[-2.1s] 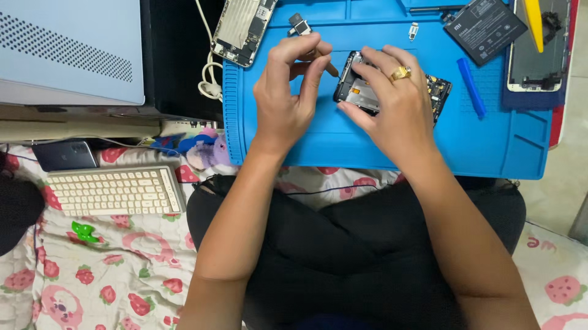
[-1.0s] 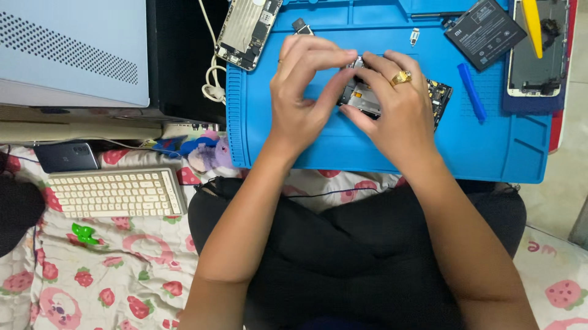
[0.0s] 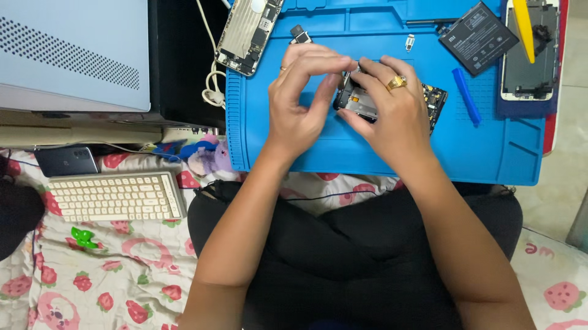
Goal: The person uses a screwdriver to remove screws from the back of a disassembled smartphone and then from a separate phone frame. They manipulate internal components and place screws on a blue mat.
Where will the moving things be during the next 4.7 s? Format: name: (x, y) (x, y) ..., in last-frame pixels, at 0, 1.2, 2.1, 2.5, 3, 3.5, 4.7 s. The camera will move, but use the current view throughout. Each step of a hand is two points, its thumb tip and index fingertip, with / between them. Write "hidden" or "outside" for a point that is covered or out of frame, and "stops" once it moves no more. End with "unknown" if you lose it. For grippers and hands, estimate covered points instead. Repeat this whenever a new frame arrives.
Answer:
gold precision screwdriver: (345, 75) (281, 44) (310, 55) (327, 65) (329, 65) (329, 64) (339, 67)
left hand: (335, 72)/(349, 65) (280, 45)/(255, 10) (309, 60)/(289, 23) (328, 68)/(309, 31) (330, 69)/(316, 35) (333, 77)/(321, 42) (342, 79)/(340, 48)
right hand: (342, 112)/(355, 72) (343, 113)/(353, 77) (350, 96)/(357, 82) (356, 92)/(362, 92) (356, 91)/(364, 94) (346, 106)/(357, 79) (345, 106)/(352, 81)

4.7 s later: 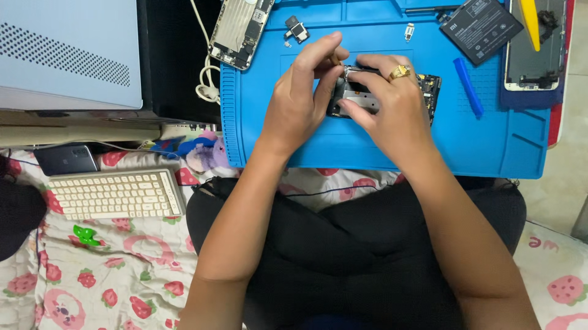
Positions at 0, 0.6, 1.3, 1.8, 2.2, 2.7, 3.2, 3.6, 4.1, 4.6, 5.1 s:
gold precision screwdriver: (334, 59) (327, 58) (328, 57) (332, 59) (341, 62) (345, 62) (344, 65) (334, 64) (286, 43) (269, 38) (262, 49)
left hand: (338, 71)/(335, 39) (333, 66)/(315, 33) (333, 68)/(321, 35) (336, 69)/(328, 36) (343, 69)/(349, 43) (340, 61)/(356, 41) (339, 59)/(355, 45) (338, 63)/(343, 47) (277, 34)/(267, 16) (259, 27)/(247, 16) (249, 30)/(243, 20)
right hand: (342, 100)/(349, 73) (341, 102)/(350, 74) (340, 101)/(352, 72) (341, 101)/(352, 74) (344, 99)/(351, 73) (345, 98)/(348, 73) (355, 88)/(350, 73) stops

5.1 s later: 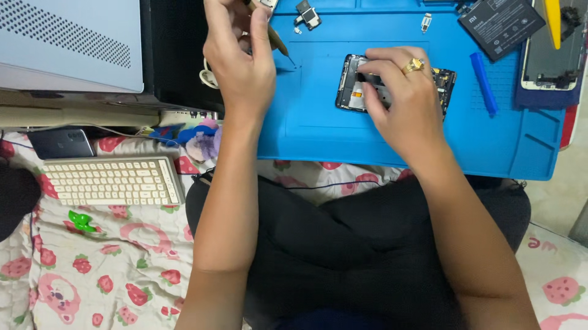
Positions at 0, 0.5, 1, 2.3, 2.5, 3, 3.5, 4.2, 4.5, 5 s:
gold precision screwdriver: (272, 34) (274, 33) (329, 46) (349, 66) (349, 69) (354, 69) (348, 65) stops
left hand: (259, 12)/(253, 1) (257, 12)/(252, 2) (313, 38)/(303, 8) (339, 63)/(339, 37) (344, 63)/(347, 39) (351, 67)/(355, 44) (338, 64)/(340, 40) (340, 62)/(340, 36) (337, 61)/(337, 37) (342, 63)/(347, 40)
right hand: (365, 80)/(362, 69) (367, 79)/(362, 69) (358, 83)/(363, 73) (347, 105)/(360, 66) (344, 107)/(355, 70) (345, 105)/(354, 70) (356, 87)/(362, 90) (355, 88)/(364, 90) (345, 104)/(360, 72) (343, 109)/(357, 72)

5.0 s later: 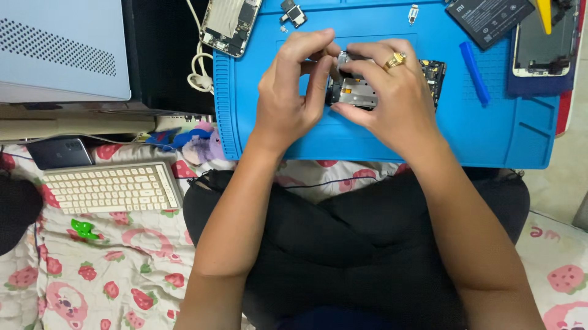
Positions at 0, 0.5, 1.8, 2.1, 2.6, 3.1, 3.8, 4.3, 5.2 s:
gold precision screwdriver: (334, 64) (339, 67) (341, 67) (343, 69) (347, 67) (290, 52) (291, 47) (255, 28) (272, 19)
opened black smartphone with exposed circuit board: (387, 83) (387, 83) (385, 84) (386, 83) (384, 85) (386, 82) (386, 82) (390, 85) (427, 56)
left hand: (327, 60)/(330, 37) (335, 64)/(341, 41) (335, 57)/(352, 46) (337, 58)/(353, 46) (348, 64)/(354, 55) (283, 32)/(275, 5) (282, 32)/outside (244, 12)/outside (257, 15)/outside
right hand: (334, 105)/(345, 68) (337, 104)/(342, 66) (337, 105)/(346, 67) (335, 105)/(346, 66) (336, 105)/(350, 72) (511, 5)/(496, 4) (393, 105)/(413, 39) (411, 122)/(419, 46) (428, 52)/outside

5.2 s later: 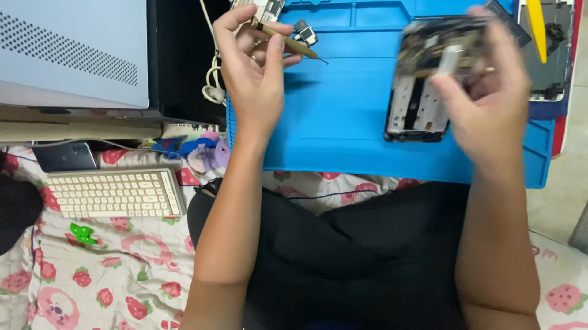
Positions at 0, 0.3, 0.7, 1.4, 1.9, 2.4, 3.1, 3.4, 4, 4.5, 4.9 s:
gold precision screwdriver: (288, 41) (292, 43) (305, 49) (331, 62) (335, 64) (340, 68) (324, 59) (323, 60) (313, 62) (320, 70) (326, 74)
opened black smartphone with exposed circuit board: (432, 81) (401, 101) (388, 105) (386, 101) (387, 101) (387, 102) (385, 101) (385, 101) (389, 102) (386, 95) (383, 93)
left hand: (275, 38)/(256, 13) (276, 38)/(254, 13) (292, 45)/(272, 20) (319, 56)/(301, 30) (322, 58)/(306, 33) (330, 67)/(317, 42) (310, 57)/(290, 30) (310, 58)/(291, 31) (305, 57)/(283, 31) (315, 68)/(297, 41) (327, 72)/(316, 47)
right hand: (432, 77)/(476, 9) (399, 92)/(413, 45) (391, 91)/(392, 61) (365, 92)/(375, 82) (370, 88)/(375, 90) (371, 88)/(376, 90) (358, 126)/(376, 72) (357, 120)/(373, 75) (366, 127)/(372, 80) (363, 115)/(370, 78) (362, 116)/(367, 79)

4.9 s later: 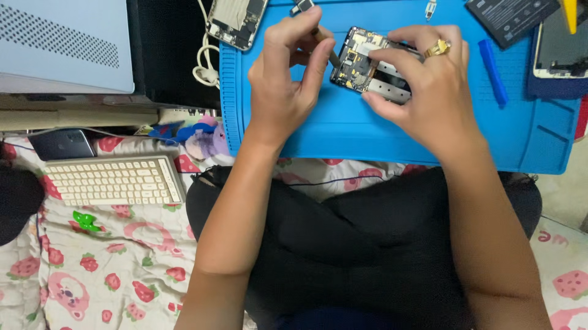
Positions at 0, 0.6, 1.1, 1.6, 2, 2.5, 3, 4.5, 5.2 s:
gold precision screwdriver: (326, 48) (331, 49) (330, 47) (342, 67) (354, 65) (338, 40) (342, 42) (348, 39) (344, 34)
opened black smartphone with exposed circuit board: (390, 70) (389, 70) (387, 75) (383, 84) (382, 80) (383, 80) (383, 80) (383, 89) (382, 89)
left hand: (328, 45)/(314, 15) (332, 49)/(322, 20) (324, 45)/(308, 17) (339, 62)/(332, 35) (353, 69)/(350, 42) (330, 43)/(319, 21) (336, 43)/(329, 24) (352, 32)/(351, 22) (360, 39)/(350, 15)
right hand: (366, 95)/(372, 54) (366, 92)/(370, 59) (365, 104)/(388, 57) (363, 110)/(374, 71) (359, 106)/(377, 67) (361, 108)/(374, 71) (362, 107)/(374, 73) (365, 115)/(378, 89) (364, 116)/(377, 87)

